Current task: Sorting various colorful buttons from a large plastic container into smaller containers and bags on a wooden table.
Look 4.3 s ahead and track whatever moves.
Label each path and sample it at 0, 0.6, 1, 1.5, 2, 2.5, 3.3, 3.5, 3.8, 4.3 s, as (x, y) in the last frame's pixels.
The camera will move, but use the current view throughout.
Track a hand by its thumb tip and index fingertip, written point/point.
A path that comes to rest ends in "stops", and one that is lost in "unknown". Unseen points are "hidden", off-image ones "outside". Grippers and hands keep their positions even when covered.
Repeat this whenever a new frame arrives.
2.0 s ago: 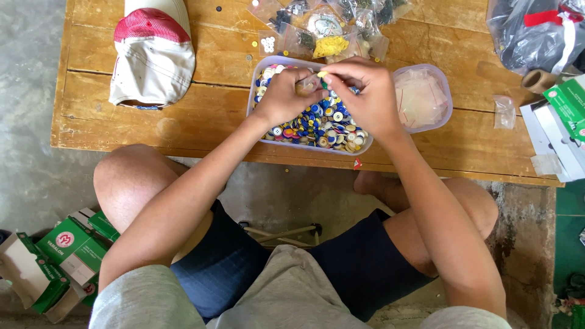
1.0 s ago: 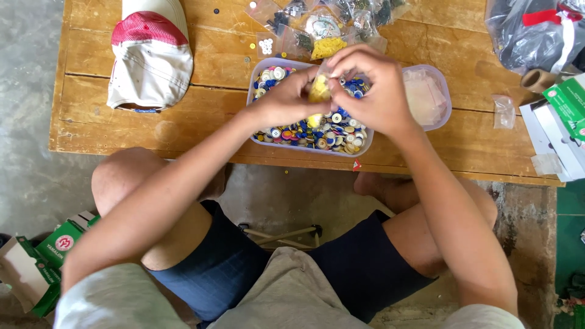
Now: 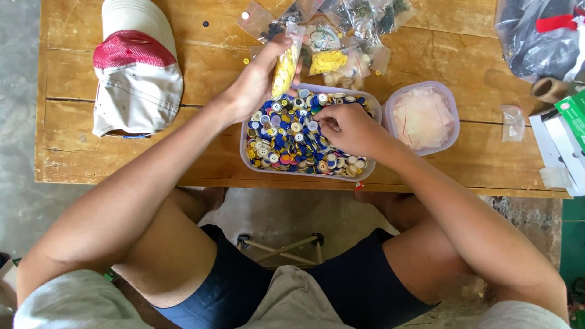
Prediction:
small clear bag of yellow buttons: (286, 66) (296, 92) (292, 77) (286, 104) (283, 128) (294, 109) (286, 115) (286, 119) stops
left hand: (285, 42)/(310, 43) (306, 67)/(309, 74) (303, 71)/(304, 74) (283, 114)/(292, 104) (279, 136)/(277, 135) (288, 118)/(283, 118) (282, 116)/(288, 119) (282, 119)/(293, 126) (283, 120)/(299, 132) (281, 126)/(297, 128)
right hand: (323, 126)/(313, 119) (305, 142)/(293, 121) (323, 139)/(327, 138) (306, 132)/(300, 109) (305, 147)/(297, 143) (308, 116)/(309, 107) (313, 125)/(294, 120) (316, 130)/(299, 131) (314, 130)/(298, 130) (303, 144)/(294, 141)

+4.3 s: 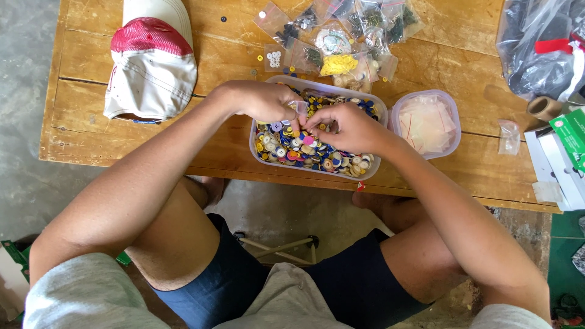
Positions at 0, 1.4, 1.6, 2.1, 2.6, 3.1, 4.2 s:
small clear bag of yellow buttons: (296, 109) (299, 109) (301, 110) (303, 111) (300, 94) (305, 79) (307, 94)
pinch of yellow buttons: hidden hidden hidden hidden (308, 107) (323, 94) (342, 85)
left hand: (292, 113)/(307, 116) (292, 117)/(295, 108) (290, 114)/(296, 106) (294, 116)/(295, 108) (305, 105)/(304, 105) (318, 95)/(320, 70) (321, 115)/(314, 105)
right hand: (313, 133)/(303, 130) (317, 115)/(310, 115) (310, 120)/(306, 118) (309, 121)/(307, 114) (313, 111)/(309, 107) (332, 92)/(323, 92) (345, 88)/(337, 82)

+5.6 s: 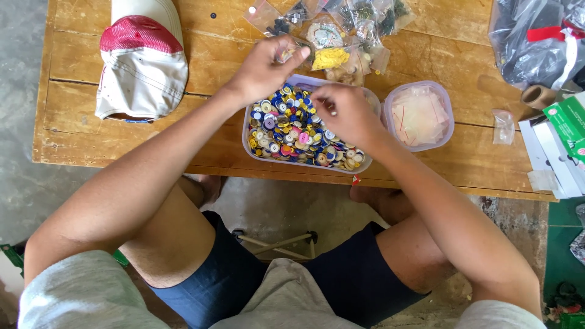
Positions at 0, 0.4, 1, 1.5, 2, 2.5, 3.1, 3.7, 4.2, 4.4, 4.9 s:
small clear bag of yellow buttons: (292, 54) (294, 96) (290, 93) (290, 80) (290, 68) (288, 67) (304, 91) (294, 85) (302, 114) stops
small yellow button: hidden hidden hidden (310, 91) (316, 87) (322, 78) hidden hidden hidden hidden hidden
left hand: (308, 51)/(302, 66) (299, 112)/(302, 96) (294, 108)/(294, 96) (307, 95)/(287, 92) (314, 82)/(318, 77) (317, 84)/(320, 77) (324, 111)/(319, 101) (294, 94)/(306, 96) (297, 128)/(298, 118) stops
right hand: (315, 104)/(308, 102) (310, 103)/(305, 105) (306, 118)/(297, 116) (307, 99)/(305, 86) (317, 93)/(317, 79) (329, 81)/(325, 70) (316, 86)/(310, 77) (316, 120)/(314, 117) (319, 116)/(317, 108) (323, 121)/(317, 123) (312, 128)/(311, 123)

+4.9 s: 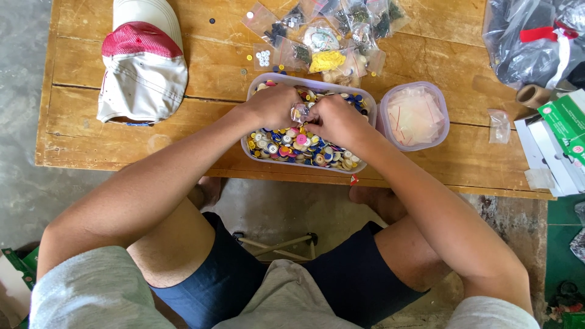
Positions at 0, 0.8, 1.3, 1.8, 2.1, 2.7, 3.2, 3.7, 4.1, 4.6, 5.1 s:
small clear bag of yellow buttons: (300, 112) (289, 82) (287, 67) (295, 91) (298, 97) (307, 94) (292, 64) (293, 69) (293, 66) (291, 74) (287, 102)
small yellow button: hidden hidden (313, 80) (311, 88) (300, 98) hidden hidden hidden hidden hidden hidden
left hand: (298, 129)/(296, 117) (303, 91)/(306, 87) (313, 78)/(311, 82) (315, 106)/(313, 101) (315, 113)/(313, 108) (324, 114)/(323, 94) (315, 59)/(314, 59) (308, 57)/(312, 75) (306, 54)/(305, 81) (298, 85)/(304, 79) (282, 120)/(289, 105)
right hand: (309, 129)/(309, 124) (309, 103)/(305, 97) (316, 86)/(312, 77) (316, 91)/(311, 82) (310, 98)/(298, 92) (322, 86)/(320, 83) (325, 93)/(319, 95) (305, 112)/(303, 110) (305, 117)/(303, 115) (297, 131)/(291, 118) (296, 125)/(291, 120)

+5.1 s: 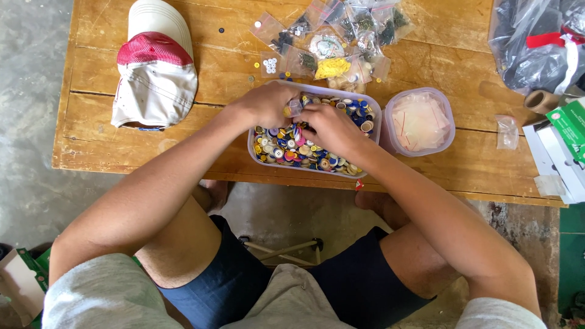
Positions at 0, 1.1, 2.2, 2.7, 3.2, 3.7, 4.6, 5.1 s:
small clear bag of yellow buttons: (293, 108) (293, 111) (290, 82) (289, 82) (288, 79) (291, 75) (295, 73) (306, 95)
pinch of yellow buttons: hidden hidden (310, 103) (315, 96) (315, 93) (316, 93) (317, 92) (328, 85)
left hand: (288, 125)/(295, 110) (288, 126)/(289, 118) (303, 96)/(306, 97) (310, 93)/(312, 90) (309, 86)/(309, 84) (312, 85)/(314, 84) (322, 85)/(321, 80) (316, 111)/(312, 102)
right hand: (301, 130)/(297, 125) (299, 128)/(303, 123) (312, 105)/(307, 97) (315, 97)/(310, 89) (317, 95)/(313, 88) (322, 91)/(313, 91) (323, 90)/(315, 89) (339, 86)/(325, 78)

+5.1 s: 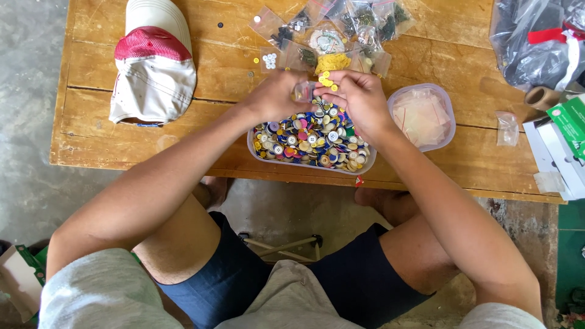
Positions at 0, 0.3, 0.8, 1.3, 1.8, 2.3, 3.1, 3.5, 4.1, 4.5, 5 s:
small clear bag of yellow buttons: (304, 91) (308, 96) (306, 94) (311, 94) (310, 91) (309, 91) (294, 76) (300, 96) (293, 112) (299, 109) (300, 111)
pinch of yellow buttons: (327, 81) (321, 87) (310, 85) (315, 75) (315, 71) (314, 87) hidden hidden hidden hidden hidden
left hand: (315, 108)/(311, 99) (323, 113)/(316, 108) (323, 100)/(326, 93) (320, 99)/(333, 78) (320, 98)/(322, 93) (321, 99)/(322, 91) (306, 87)/(310, 82) (305, 110)/(310, 107) (288, 126)/(287, 119) (296, 121)/(296, 110) (292, 122)/(292, 111)
right hand: (338, 83)/(323, 74) (333, 95)/(313, 80) (321, 93)/(310, 87) (332, 83)/(325, 78) (327, 86)/(319, 79) (318, 88)/(319, 81) (320, 116)/(313, 107) (319, 110)/(317, 110) (313, 122)/(309, 117) (317, 116)/(314, 112) (324, 135)/(319, 134)

